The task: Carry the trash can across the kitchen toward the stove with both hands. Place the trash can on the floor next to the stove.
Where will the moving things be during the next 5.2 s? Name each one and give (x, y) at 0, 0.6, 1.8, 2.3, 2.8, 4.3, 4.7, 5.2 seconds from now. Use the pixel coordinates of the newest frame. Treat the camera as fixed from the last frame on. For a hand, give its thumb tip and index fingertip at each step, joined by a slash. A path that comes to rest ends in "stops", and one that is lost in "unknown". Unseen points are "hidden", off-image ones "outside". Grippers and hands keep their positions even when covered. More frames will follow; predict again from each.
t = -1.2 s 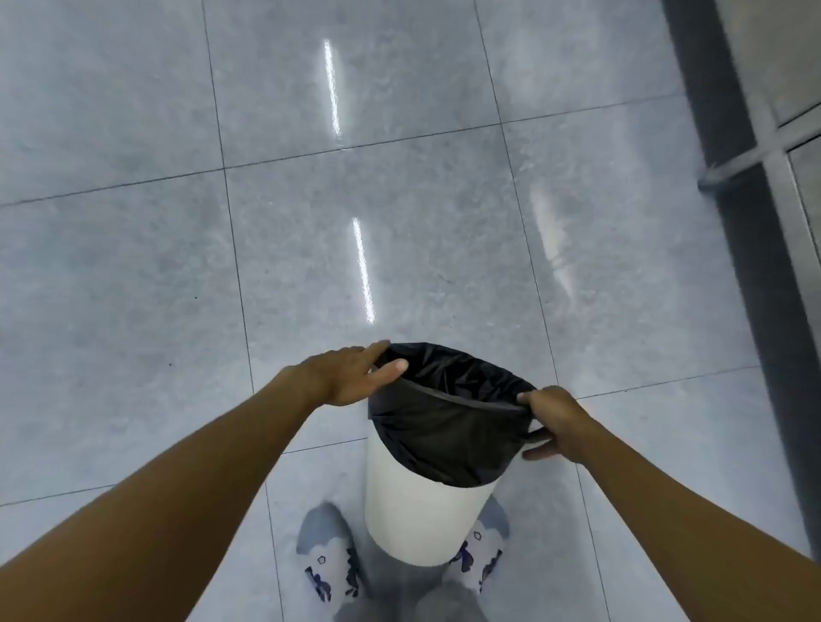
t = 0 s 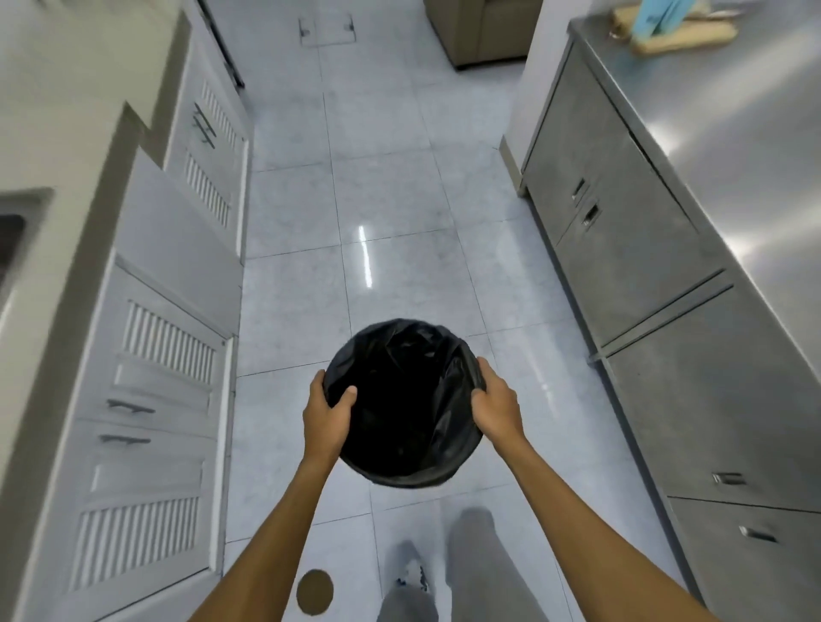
white trash can with black liner: (404, 403) (382, 196) outside outside outside outside outside outside
left hand: (354, 388)/(330, 369) (327, 173)/(311, 168) outside outside outside outside outside outside
right hand: (483, 393)/(464, 369) (440, 191)/(437, 171) outside outside outside outside outside outside

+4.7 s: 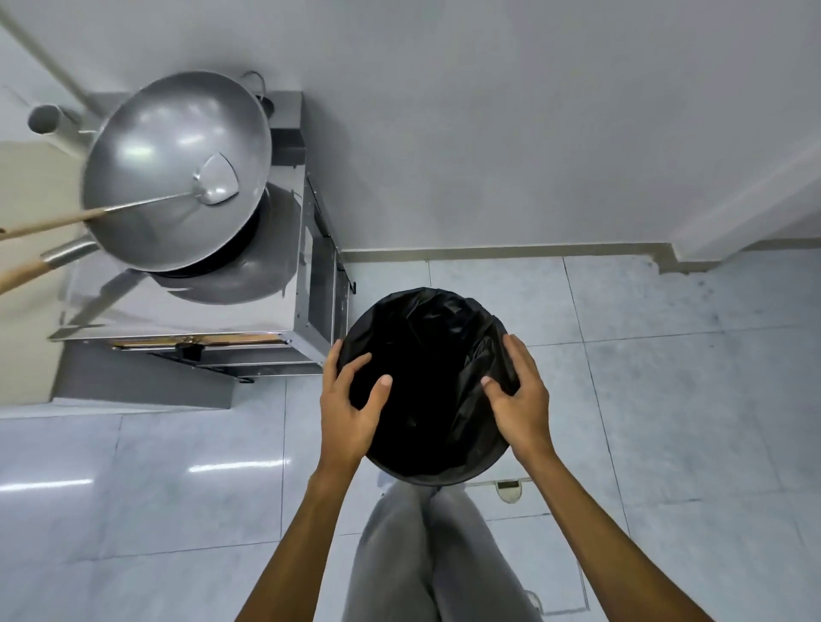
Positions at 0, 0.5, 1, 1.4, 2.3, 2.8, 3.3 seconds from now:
white trash can with black liner: (430, 386) (417, 357) (406, 373) (407, 384) (408, 385) (406, 364) (404, 324)
left hand: (389, 374)/(378, 354) (392, 352)/(382, 342) (389, 375)/(380, 368) (391, 386)/(376, 373) (380, 394)/(366, 387) (378, 373)/(368, 368) (378, 332)/(367, 331)
right hand: (484, 379)/(502, 336) (453, 356)/(464, 330) (435, 371)/(442, 350) (431, 380)/(445, 363) (441, 381)/(445, 381) (443, 360)/(440, 362) (439, 324)/(437, 328)

